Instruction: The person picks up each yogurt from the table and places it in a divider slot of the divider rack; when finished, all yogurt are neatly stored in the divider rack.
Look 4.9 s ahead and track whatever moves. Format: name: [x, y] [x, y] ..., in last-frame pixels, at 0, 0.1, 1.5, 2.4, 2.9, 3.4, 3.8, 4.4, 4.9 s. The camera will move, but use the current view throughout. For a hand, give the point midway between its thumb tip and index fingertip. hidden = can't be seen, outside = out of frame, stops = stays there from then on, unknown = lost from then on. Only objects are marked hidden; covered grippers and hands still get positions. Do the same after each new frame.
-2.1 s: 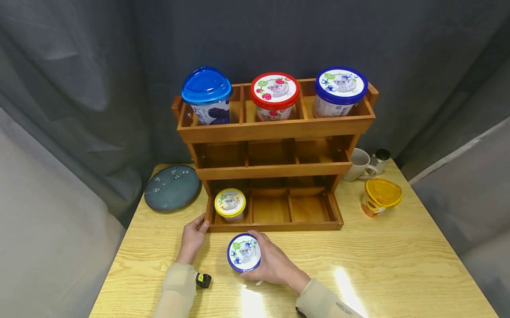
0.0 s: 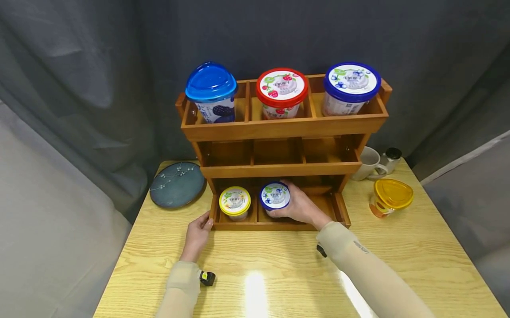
yogurt cup with triangular amber lid: [390, 198] [390, 198] [390, 198] [390, 198] [390, 198] [390, 198] [392, 197] [394, 200] [396, 209]
right hand: [282, 196] [283, 197] [285, 198] [364, 216] [422, 213] [410, 193] [400, 190] [400, 195] [402, 206]

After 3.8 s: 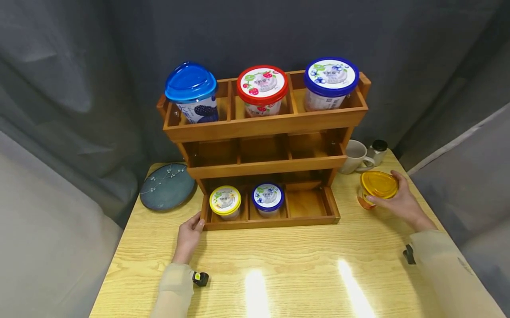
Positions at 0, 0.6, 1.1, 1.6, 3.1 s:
yogurt cup with triangular amber lid: [378, 189] [380, 192] [380, 201] [349, 203] [309, 194]
right hand: [386, 182] [387, 187] [388, 197] [357, 200] [316, 191]

